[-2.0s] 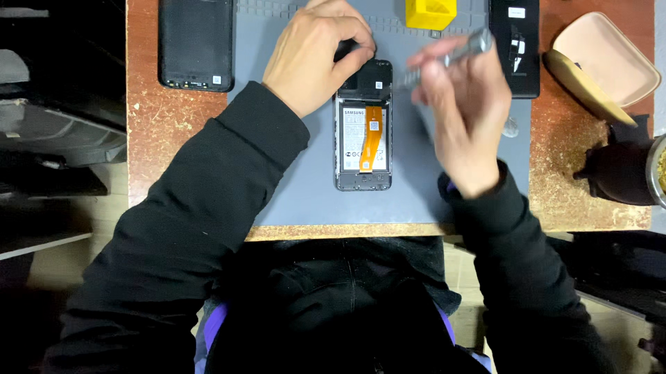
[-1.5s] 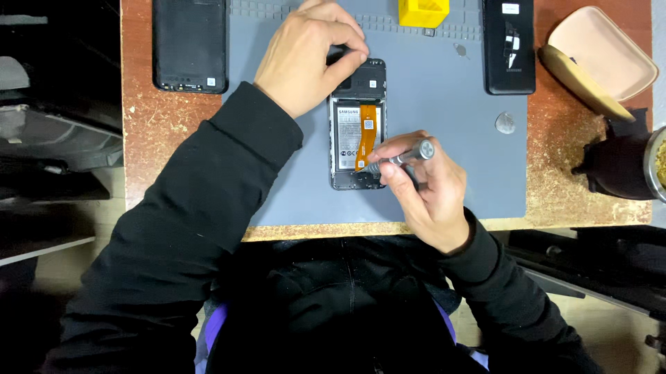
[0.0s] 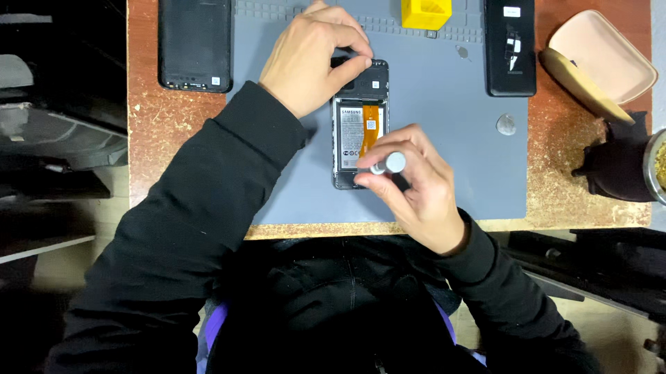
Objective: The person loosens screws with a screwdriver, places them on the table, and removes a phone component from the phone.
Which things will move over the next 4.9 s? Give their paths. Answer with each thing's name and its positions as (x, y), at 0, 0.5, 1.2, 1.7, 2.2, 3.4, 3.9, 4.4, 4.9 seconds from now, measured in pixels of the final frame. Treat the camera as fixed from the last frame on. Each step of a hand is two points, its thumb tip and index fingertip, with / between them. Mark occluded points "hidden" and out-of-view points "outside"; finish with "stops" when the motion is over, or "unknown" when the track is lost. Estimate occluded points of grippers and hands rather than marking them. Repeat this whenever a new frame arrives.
silver precision screwdriver: (384, 166) (381, 162) (382, 162) (378, 153) (389, 151) (379, 154) (386, 149) (400, 140) (396, 149)
right hand: (361, 178)/(364, 161) (361, 175)/(371, 149) (359, 174)/(365, 158) (365, 166)/(367, 157) (376, 160)/(368, 143) (376, 164)/(368, 155) (361, 169)/(362, 156) (386, 150)/(379, 130) (380, 158)/(374, 140)

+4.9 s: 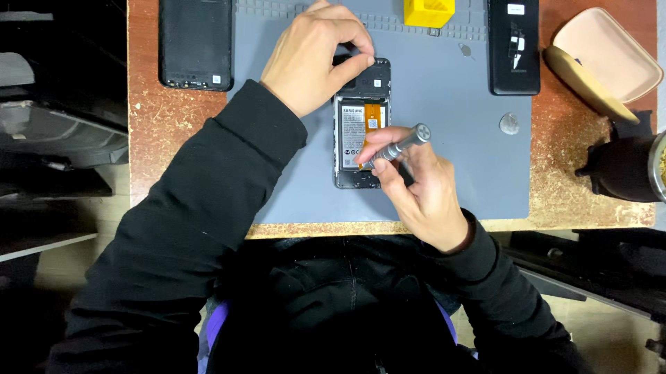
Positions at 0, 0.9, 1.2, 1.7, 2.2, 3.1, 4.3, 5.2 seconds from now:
left hand: (367, 54)/(366, 62) (368, 55)/(367, 60) (368, 54)/(367, 61) (361, 113)/(359, 112) (352, 166)/(349, 156) (346, 161)/(345, 154) (344, 163)/(345, 162) (345, 163)/(346, 162)
right hand: (380, 158)/(375, 140) (376, 167)/(374, 151) (386, 169)/(369, 156) (380, 163)/(376, 152) (381, 166)/(370, 151) (389, 160)/(385, 135) (376, 166)/(369, 152) (376, 165)/(372, 154)

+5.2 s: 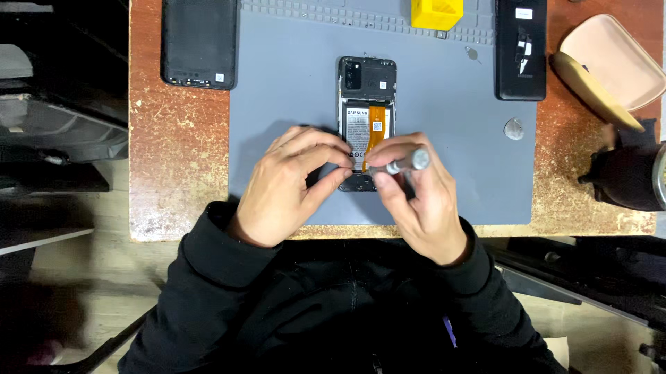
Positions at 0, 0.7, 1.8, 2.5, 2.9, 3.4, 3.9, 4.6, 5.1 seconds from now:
silver precision screwdriver: (401, 164) (399, 165) (449, 90) (428, 34) (441, 81) (409, 163) (392, 164) (388, 165) (370, 161)
left hand: (349, 168)/(350, 166) (349, 169)/(350, 167) (346, 129)/(344, 123) (372, 49)/(373, 53) (369, 50)/(371, 57) (351, 98)/(345, 103) (339, 162)/(340, 161) (336, 163)/(338, 160) (336, 166)/(338, 162)
right hand: (381, 171)/(377, 159) (384, 171)/(377, 161) (427, 94)/(442, 82) (406, 40)/(420, 33) (423, 86)/(435, 73) (391, 170)/(405, 164) (375, 172)/(384, 160) (368, 172)/(378, 160) (354, 176)/(347, 162)

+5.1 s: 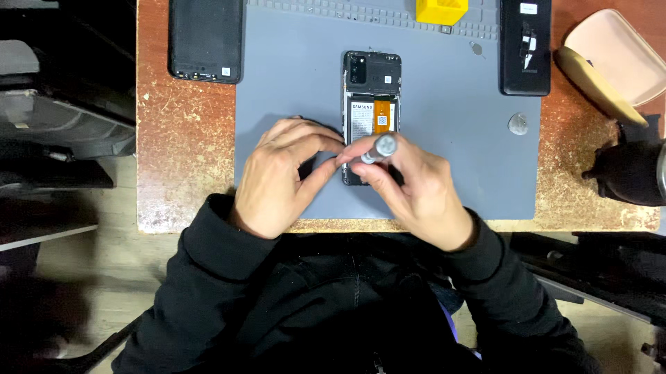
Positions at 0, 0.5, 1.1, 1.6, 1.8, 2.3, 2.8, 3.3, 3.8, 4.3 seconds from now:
silver precision screwdriver: (375, 153) (377, 159) (373, 156) (376, 156) (380, 151) (383, 153) (386, 157) (387, 159) (386, 159) (368, 163)
right hand: (359, 167)/(352, 154) (354, 171)/(363, 151) (358, 169)/(352, 147) (353, 170)/(354, 149) (367, 164)/(362, 154) (365, 165)/(370, 152) (368, 166)/(371, 152) (368, 166)/(371, 152) (367, 168)/(370, 154) (353, 173)/(354, 149)

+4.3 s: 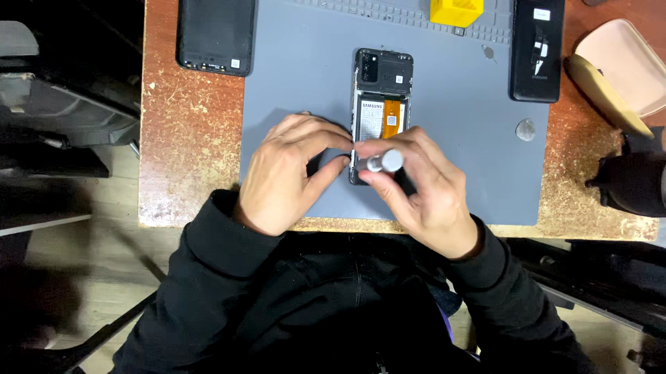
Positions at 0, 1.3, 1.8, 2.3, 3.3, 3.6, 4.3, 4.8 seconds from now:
silver precision screwdriver: (380, 163) (395, 159) stops
right hand: (365, 173)/(366, 148) (367, 170)/(376, 154) (373, 176)/(391, 151) (375, 172)/(371, 158) (367, 172)/(370, 154) (377, 169)/(369, 156) (364, 172)/(375, 159) (360, 175)/(370, 156)

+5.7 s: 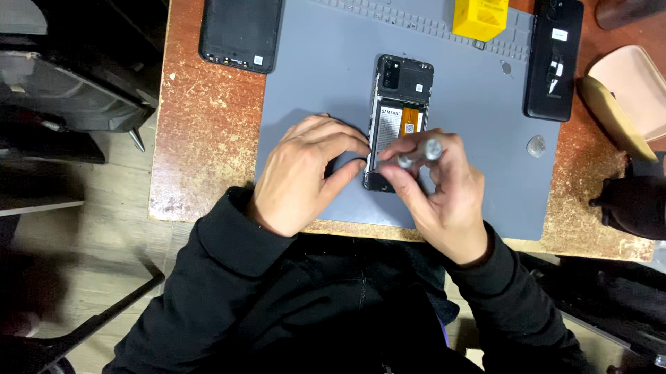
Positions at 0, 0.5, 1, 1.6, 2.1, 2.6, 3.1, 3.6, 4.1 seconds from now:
silver precision screwdriver: (412, 157) (414, 156) (415, 157) (414, 159) (419, 160) (416, 159) (426, 157) (484, 64) (475, 40)
left hand: (365, 161)/(366, 154) (361, 160)/(366, 154) (362, 160)/(365, 156) (363, 160)/(365, 156) (363, 159)/(366, 153) (364, 161)/(366, 155) (363, 160)/(368, 156) (382, 86)/(388, 81) (408, 42)/(407, 49)
right hand: (384, 167)/(410, 151) (399, 164)/(398, 157) (398, 164)/(392, 156) (391, 167)/(395, 150) (395, 167)/(409, 158) (398, 167)/(410, 160) (406, 165)/(417, 157) (464, 61)/(479, 52) (455, 40)/(467, 31)

